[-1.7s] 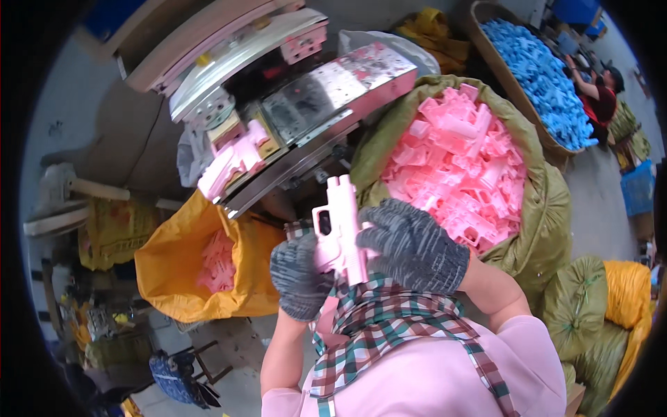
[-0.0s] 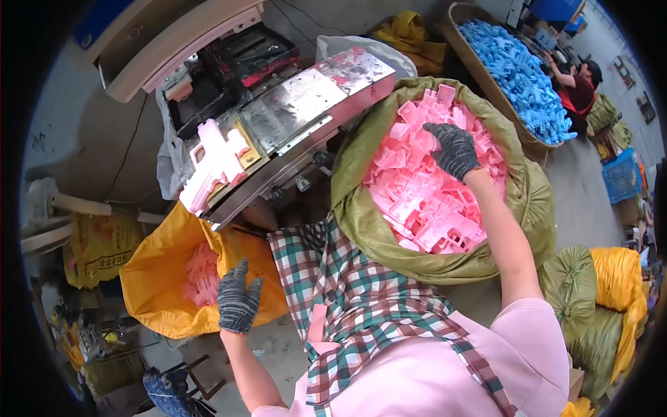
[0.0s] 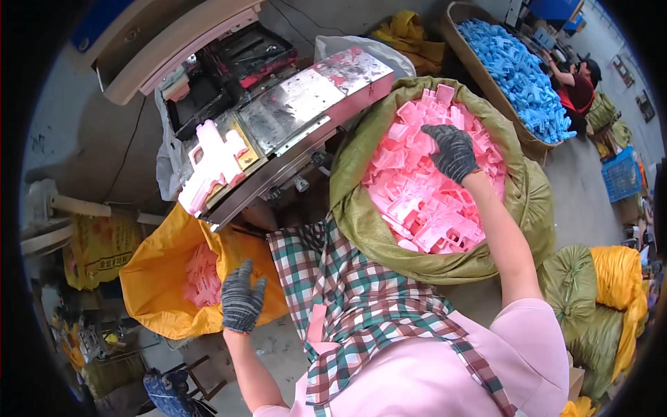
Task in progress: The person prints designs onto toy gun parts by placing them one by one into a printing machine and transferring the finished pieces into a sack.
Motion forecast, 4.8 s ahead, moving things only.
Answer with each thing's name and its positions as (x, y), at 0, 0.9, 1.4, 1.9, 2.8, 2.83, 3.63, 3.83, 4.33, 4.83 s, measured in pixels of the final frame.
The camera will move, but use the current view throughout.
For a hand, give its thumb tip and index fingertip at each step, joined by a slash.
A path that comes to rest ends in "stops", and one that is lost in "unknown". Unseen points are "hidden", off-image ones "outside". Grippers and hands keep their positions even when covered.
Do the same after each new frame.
pink toy gun shell: (214, 162) (214, 162) (219, 162) (179, 285) hidden hidden hidden hidden hidden hidden
pink toy gun shell: hidden (323, 236) (311, 196) (215, 166) (214, 165) (214, 165) (217, 167) (216, 164) (180, 281) hidden
pink toy gun shell: hidden hidden hidden hidden (354, 251) (346, 258) (325, 214) (309, 191) (218, 165) (218, 164)
left hand: (262, 282)/(249, 262) (288, 265)/(299, 246) (218, 189)/(195, 156) (195, 299)/(159, 287) (352, 274)/(333, 239) (349, 271)/(333, 242) (214, 194)/(186, 173) (216, 197)/(194, 170) (195, 293)/(162, 285) (239, 313)/(231, 310)
right hand: (436, 155)/(426, 129) (361, 257)/(349, 238) (355, 222)/(347, 170) (247, 153)/(230, 137) (387, 228)/(366, 220) (381, 228)/(359, 217) (369, 231)/(353, 196) (351, 212)/(336, 170) (246, 152)/(227, 139) (438, 163)/(437, 130)

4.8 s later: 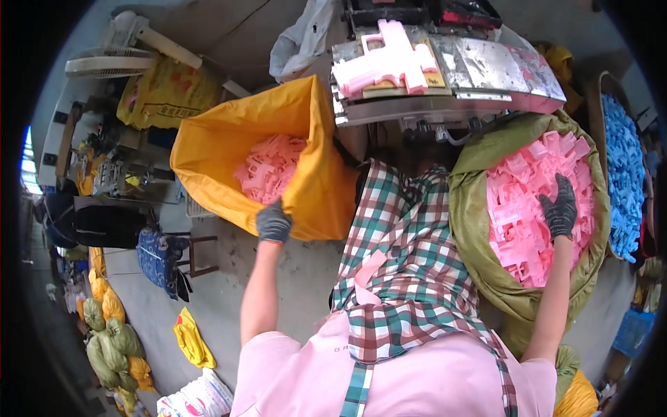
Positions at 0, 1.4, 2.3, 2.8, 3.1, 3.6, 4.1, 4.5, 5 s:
pink toy gun shell: hidden (481, 184) (393, 62) (393, 62) (393, 62) (393, 62) (393, 62) (393, 62) (276, 107)
pink toy gun shell: hidden hidden hidden hidden (525, 186) (476, 198) (448, 218) (500, 178) (428, 71)
left hand: (287, 215)/(281, 209) (370, 96)/(353, 63) (282, 182)/(259, 149) (347, 194)/(344, 163) (356, 211)/(355, 181) (453, 221)/(456, 192) (419, 209)/(429, 201) (370, 75)/(352, 44) (279, 149)/(252, 121)
right hand: (543, 199)/(559, 172) (495, 227)/(510, 186) (446, 131)/(439, 104) (534, 161)/(531, 139) (547, 193)/(539, 173) (481, 256)/(480, 233) (474, 254)/(470, 229) (507, 219)/(520, 184) (453, 106)/(450, 71)

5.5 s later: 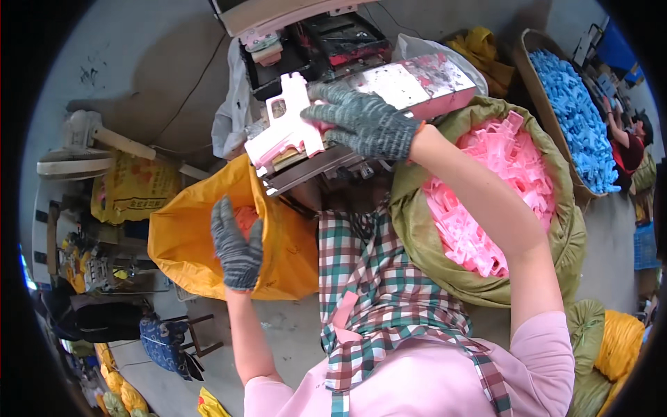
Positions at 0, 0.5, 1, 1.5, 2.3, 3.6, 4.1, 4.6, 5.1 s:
pink toy gun shell: (289, 123) (290, 133) (293, 135) (293, 135) (221, 214) hidden hidden hidden hidden
pink toy gun shell: hidden hidden hidden (398, 201) (292, 129) (288, 138) (294, 129) (268, 112) (191, 217)
pink toy gun shell: hidden hidden hidden hidden hidden (372, 259) (389, 213) (331, 132) (291, 132)
left hand: (255, 225)/(226, 200) (290, 230)/(267, 202) (332, 249)/(325, 219) (386, 231)/(376, 191) (224, 240)/(190, 222) (336, 229)/(344, 231) (285, 153)/(261, 125) (256, 164)/(244, 135) (184, 251)/(177, 238)
right hand: (332, 127)/(307, 108) (329, 126)/(308, 108) (469, 226)/(448, 219) (427, 216)/(415, 191) (332, 136)/(316, 112) (405, 268)/(393, 234) (427, 223)/(421, 195) (381, 161)/(375, 117) (330, 131)/(312, 112)

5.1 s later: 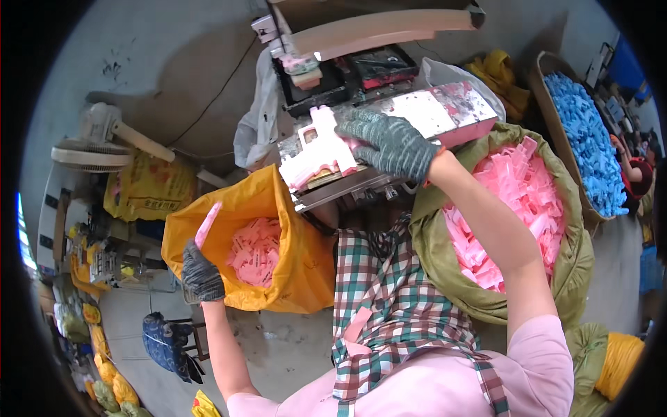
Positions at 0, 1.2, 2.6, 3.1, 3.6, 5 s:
pink toy gun shell: hidden (394, 235) (314, 149) (314, 149) (314, 149) hidden
pink toy gun shell: hidden hidden hidden (431, 269) (405, 240) (307, 147)
left hand: (198, 258)/(192, 245) (378, 263)/(371, 233) (288, 261)/(272, 235) (403, 286)/(402, 247) (355, 249)/(360, 244) (288, 257)/(273, 230)
right hand: (355, 150)/(338, 130) (420, 266)/(413, 242) (498, 223)/(483, 192) (456, 274)/(449, 251) (445, 264)/(438, 241) (501, 176)/(494, 162)

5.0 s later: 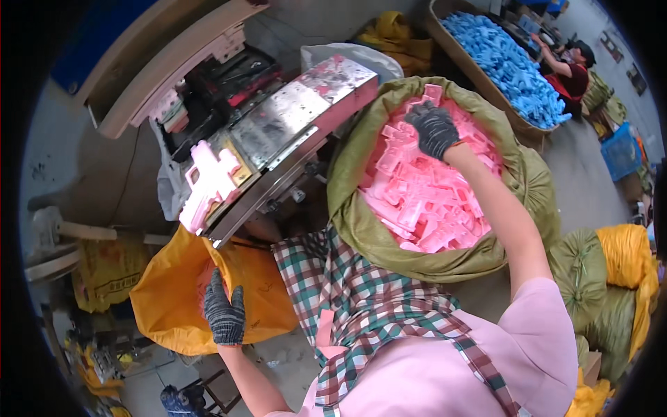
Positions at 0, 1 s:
left hand: (238, 290)/(216, 270) (365, 267)/(344, 228)
right hand: (419, 135)/(407, 124) (407, 217)/(396, 211)

